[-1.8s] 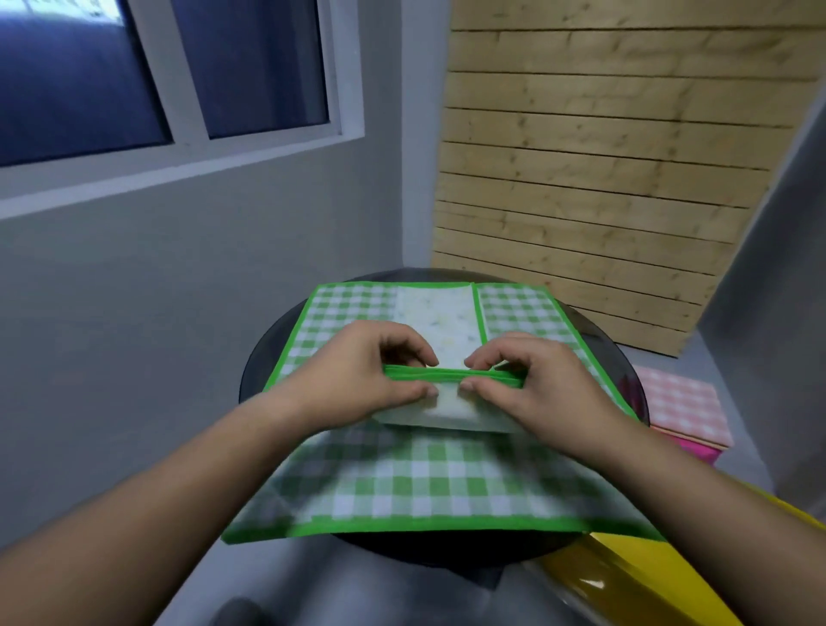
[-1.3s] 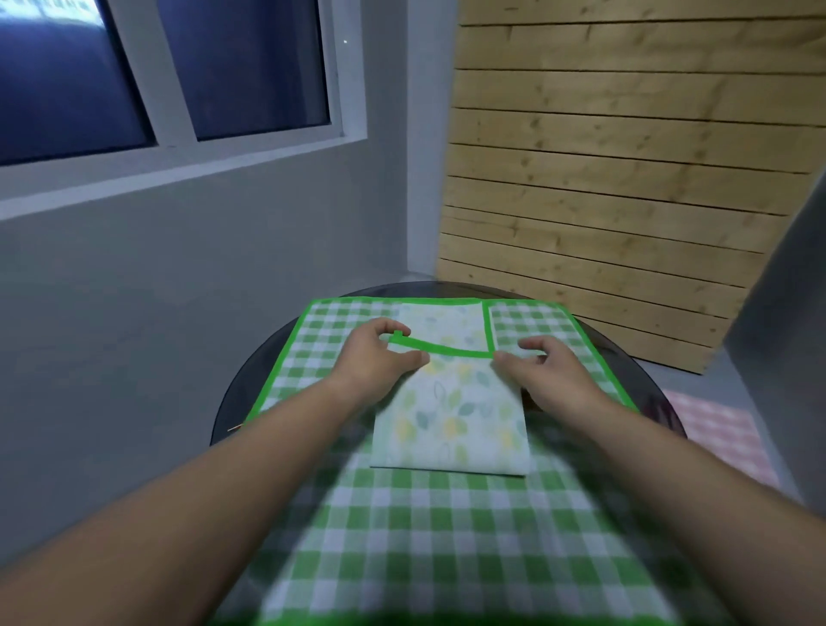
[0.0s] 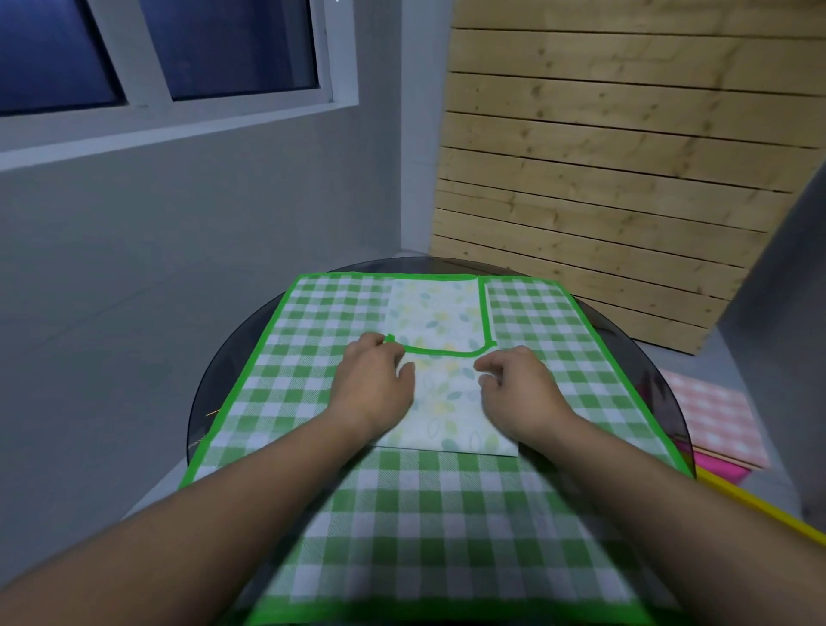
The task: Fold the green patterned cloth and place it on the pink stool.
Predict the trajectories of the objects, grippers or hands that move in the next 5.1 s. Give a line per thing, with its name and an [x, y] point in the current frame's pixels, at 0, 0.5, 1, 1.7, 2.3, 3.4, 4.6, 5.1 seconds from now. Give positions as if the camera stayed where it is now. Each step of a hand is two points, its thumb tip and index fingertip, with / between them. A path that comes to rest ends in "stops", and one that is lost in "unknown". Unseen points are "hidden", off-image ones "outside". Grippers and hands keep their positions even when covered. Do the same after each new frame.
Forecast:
lemon and leaf patterned cloth: [443, 361] [441, 363] [439, 365] [435, 367] [435, 359] [455, 390] [462, 395] [446, 393]
left hand: [407, 361]/[398, 376] [438, 405]/[422, 359] [440, 402]/[418, 354] [422, 449]/[420, 421] [411, 428]/[420, 404] [398, 399]/[383, 373] [455, 409]/[436, 356] [446, 408]/[433, 360]
right hand: [486, 371]/[478, 360] [486, 372]/[476, 360] [474, 414]/[466, 370] [473, 451]/[469, 443] [485, 409]/[475, 407] [500, 394]/[514, 354] [500, 409]/[498, 389] [459, 382]/[458, 348]

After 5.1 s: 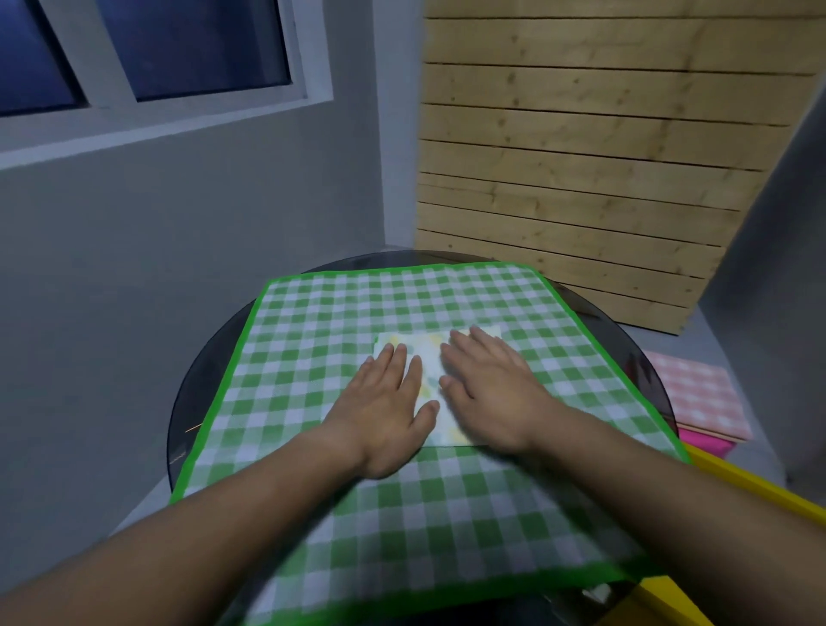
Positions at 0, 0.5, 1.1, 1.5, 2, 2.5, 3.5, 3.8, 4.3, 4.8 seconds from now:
lemon and leaf patterned cloth: [432, 385] [437, 387] [446, 385] [447, 382] [538, 350] [787, 339] [695, 378] stops
left hand: [433, 400]/[417, 352] [432, 399]/[412, 351] [411, 372]/[366, 342] [410, 371]/[371, 344] [489, 358]/[484, 341] [722, 332]/[689, 315] [684, 370]/[660, 374] [693, 380]/[664, 374] [699, 372]/[652, 361] [751, 311]/[709, 311]
right hand: [444, 373]/[442, 339] [458, 365]/[468, 327] [513, 363]/[522, 368] [509, 378]/[516, 388] [610, 340]/[601, 324] outside [738, 386]/[733, 389] [734, 391]/[731, 390] [745, 389]/[757, 388] [810, 307]/[797, 309]

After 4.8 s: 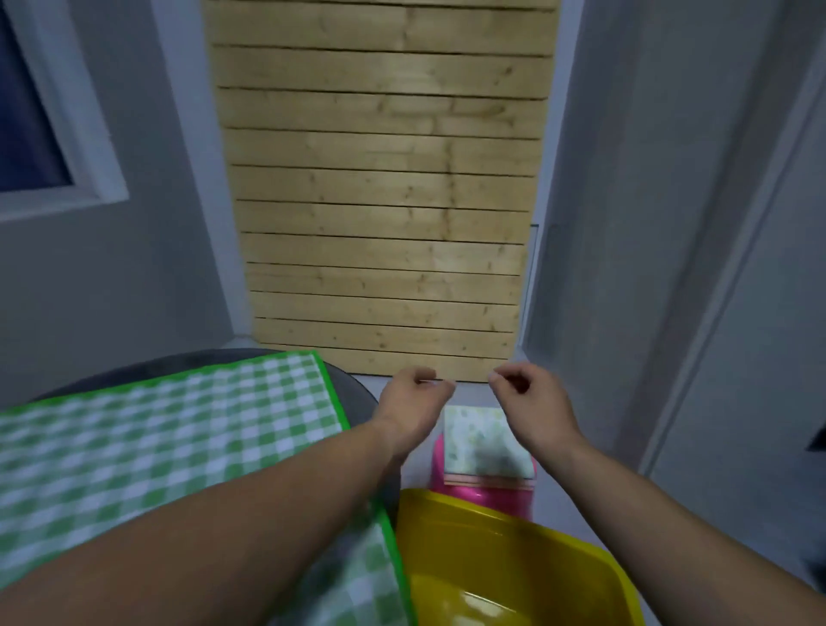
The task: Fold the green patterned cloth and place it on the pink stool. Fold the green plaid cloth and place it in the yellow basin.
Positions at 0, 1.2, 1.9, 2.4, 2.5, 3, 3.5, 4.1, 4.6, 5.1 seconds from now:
green plaid cloth: [194, 439] outside outside outside outside [43, 501] [152, 466] [167, 462] [161, 462] [119, 462]
left hand: [451, 381]/[435, 382] outside outside outside outside [23, 465]/[7, 470] [111, 433]/[108, 449] [122, 436]/[123, 447] [116, 437]/[120, 446] [88, 478]/[104, 477]
right hand: [492, 371]/[489, 372] outside outside outside outside [144, 453]/[183, 453] [238, 403]/[253, 414] [250, 414]/[262, 419] [238, 413]/[252, 418] [98, 537]/[137, 488]

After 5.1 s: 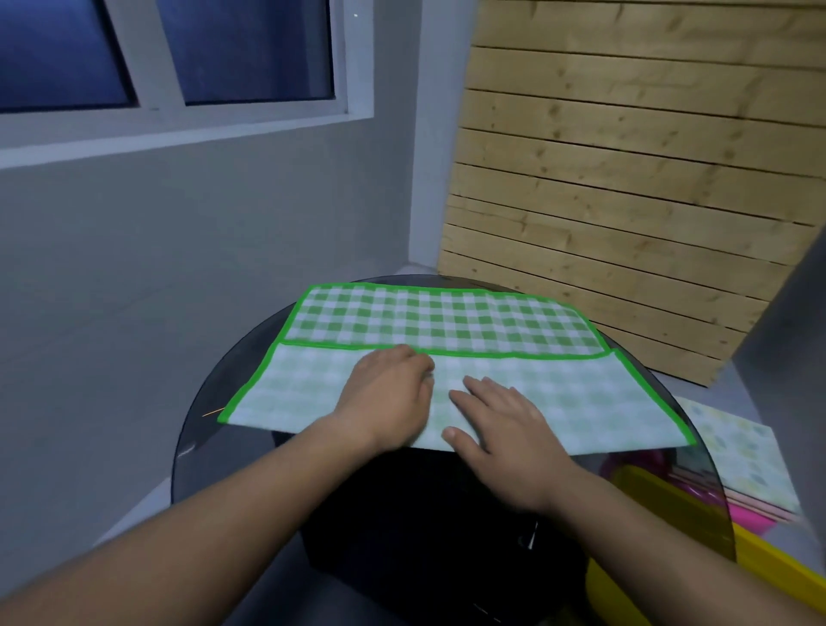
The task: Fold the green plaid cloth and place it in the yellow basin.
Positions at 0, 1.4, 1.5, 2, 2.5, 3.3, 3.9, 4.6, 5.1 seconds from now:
green plaid cloth: [449, 365] [445, 366] [444, 365] [414, 365] [415, 363] [456, 369] [458, 399] [459, 405] [449, 408]
left hand: [430, 372]/[429, 373] [447, 401]/[435, 378] [451, 391]/[434, 375] [450, 390]/[434, 369] [449, 388]/[434, 367] [453, 384]/[436, 394] [441, 458]/[440, 394] [428, 448]/[435, 404] [430, 457]/[436, 410]
right hand: [451, 427]/[449, 390] [555, 359]/[561, 377] [532, 340]/[536, 342] [467, 300]/[479, 288] [466, 304]/[471, 285] [488, 293]/[489, 295] [495, 454]/[503, 461] [500, 459]/[489, 464] [448, 378]/[453, 347]

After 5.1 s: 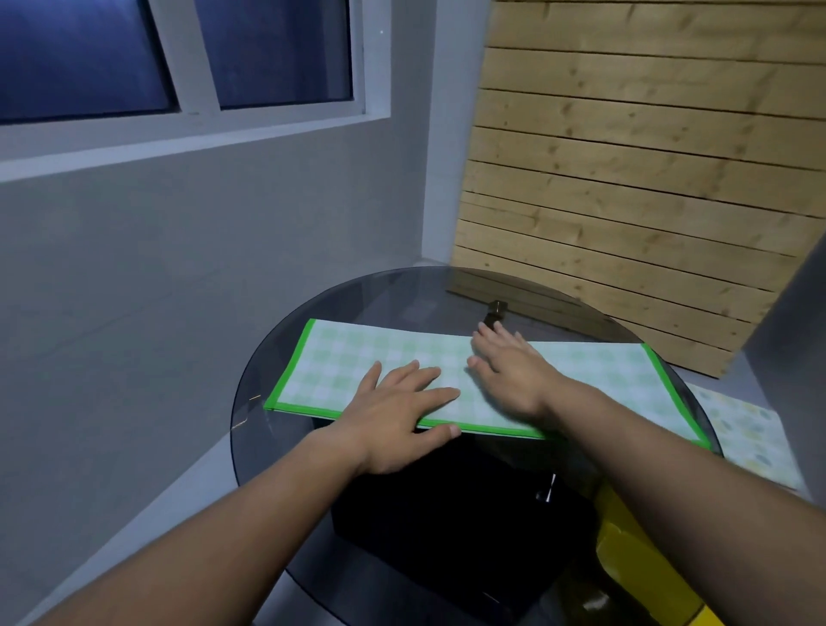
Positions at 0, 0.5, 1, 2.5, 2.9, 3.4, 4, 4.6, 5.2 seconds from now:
green plaid cloth: [471, 383] [461, 383] [461, 383] [472, 436] [462, 443] [471, 429] [481, 467] [482, 456] [495, 394]
left hand: [456, 424]/[459, 385] [439, 355]/[434, 321] [372, 340]/[357, 307] [467, 421]/[411, 398] [452, 476]/[429, 444] [482, 546]/[480, 473] outside outside/[478, 620] [474, 387]/[461, 377]
right hand: [469, 357]/[473, 330] [471, 362]/[471, 333] [472, 362]/[472, 333] [514, 465]/[510, 465] [517, 489]/[505, 463] [494, 573]/[499, 545] outside [520, 615]/[533, 618] [563, 413]/[564, 396]

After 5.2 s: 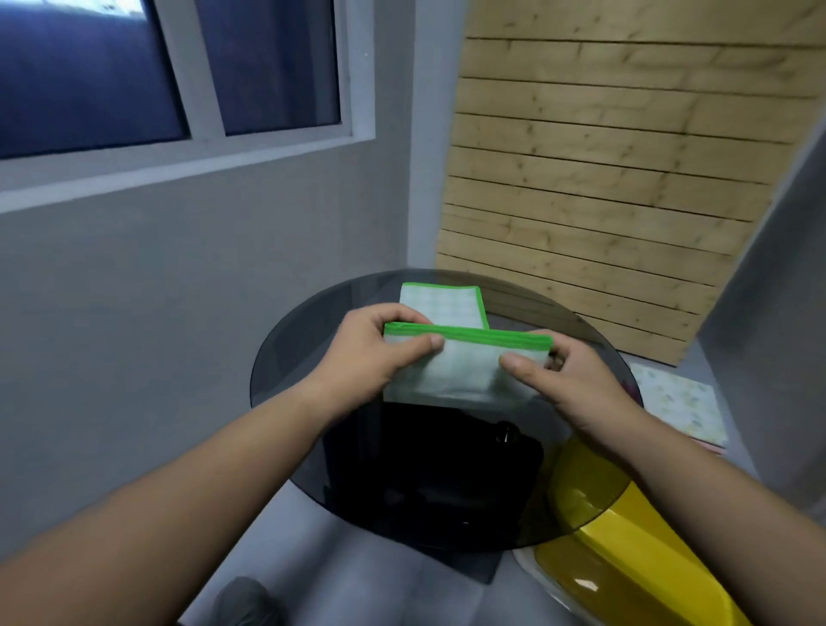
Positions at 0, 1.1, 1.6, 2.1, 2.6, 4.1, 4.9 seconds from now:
left hand: [439, 343]/[429, 337] [416, 377]/[407, 362] [415, 371]/[407, 351] [429, 384]/[414, 348] [429, 383]/[413, 348] [436, 406]/[435, 385] [411, 328]/[420, 326]
right hand: [502, 360]/[504, 349] [473, 376]/[477, 365] [477, 376]/[477, 363] [451, 361]/[455, 334] [467, 357]/[479, 334] [481, 401]/[479, 409] [493, 365]/[486, 342]

